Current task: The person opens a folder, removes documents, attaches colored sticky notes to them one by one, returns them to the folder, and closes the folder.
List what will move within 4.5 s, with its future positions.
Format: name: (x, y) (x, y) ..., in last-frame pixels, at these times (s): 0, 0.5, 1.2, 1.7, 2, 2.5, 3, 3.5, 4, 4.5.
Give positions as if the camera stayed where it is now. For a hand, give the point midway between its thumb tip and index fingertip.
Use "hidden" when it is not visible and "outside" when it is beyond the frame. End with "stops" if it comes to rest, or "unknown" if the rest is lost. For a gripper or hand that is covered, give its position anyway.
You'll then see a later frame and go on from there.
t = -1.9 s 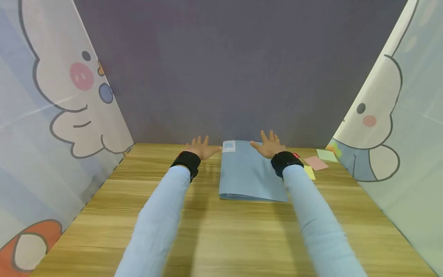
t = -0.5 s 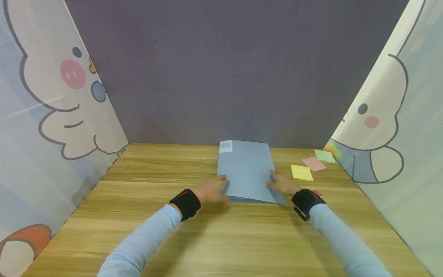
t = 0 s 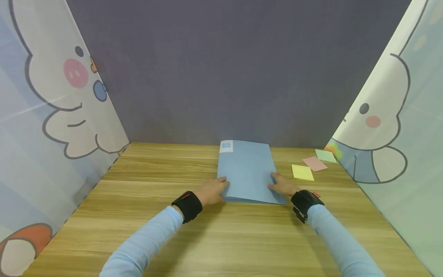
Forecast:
light blue folder: (248, 172) (246, 173) (235, 182) (233, 191) (232, 192) (232, 191) (232, 190) (234, 189) stops
left hand: (226, 195) (221, 196) (206, 209) (202, 219) (202, 222) (236, 223) (240, 225) (241, 222) (241, 218) (247, 217)
right hand: (271, 181) (269, 184) (259, 199) (258, 210) (259, 212) (260, 203) (263, 200) (275, 197) unknown

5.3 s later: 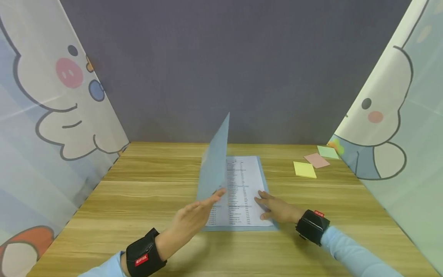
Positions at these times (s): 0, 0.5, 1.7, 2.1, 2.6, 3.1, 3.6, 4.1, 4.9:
light blue folder: (215, 178) (194, 183) (195, 190) (195, 190) (193, 199) stops
left hand: (205, 197) (167, 195) (146, 221) (146, 222) (154, 204) (197, 187) unknown

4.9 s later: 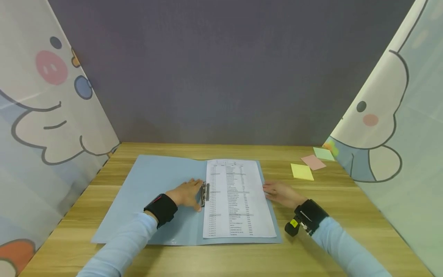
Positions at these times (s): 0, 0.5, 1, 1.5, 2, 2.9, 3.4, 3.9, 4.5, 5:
right hand: (267, 189) (263, 188) (254, 196) (254, 196) (254, 198) stops

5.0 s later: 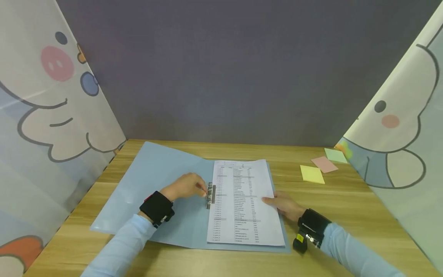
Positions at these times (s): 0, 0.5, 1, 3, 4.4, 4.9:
stack of printed documents: (243, 201) (244, 202) (243, 201) (244, 202) (276, 195) (276, 196)
left hand: (204, 198) (207, 185) (210, 172) (124, 165) unknown
right hand: (263, 203) (263, 202) (263, 202) (263, 202) (296, 198) (301, 193)

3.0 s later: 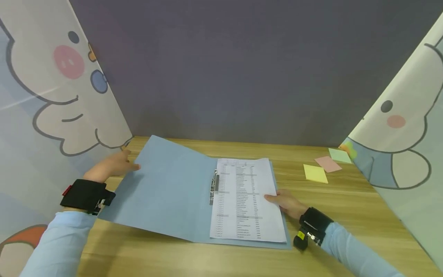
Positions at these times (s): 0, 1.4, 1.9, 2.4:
light blue folder: (198, 195) hidden hidden (166, 188)
stack of printed documents: (246, 199) (278, 193) (278, 194) (277, 191)
right hand: (265, 199) (298, 196) (303, 192) (223, 222)

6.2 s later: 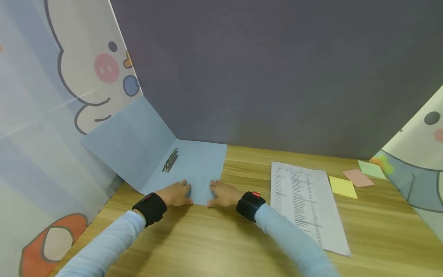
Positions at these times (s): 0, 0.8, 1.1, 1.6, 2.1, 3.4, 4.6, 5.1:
stack of printed documents: (304, 204) (304, 205) (303, 205) (280, 203) (258, 203) (256, 206) stops
yellow sticky note pad: (343, 187) (343, 187) (343, 187) (343, 187) (343, 187) (338, 184) (329, 184) (315, 179)
left hand: (190, 197) (279, 230) (278, 232) (254, 233) (229, 233) (235, 239) (232, 241) (235, 231)
right hand: (209, 199) (315, 208) (318, 210) (293, 209) (270, 209) (345, 188) (339, 188) (323, 178)

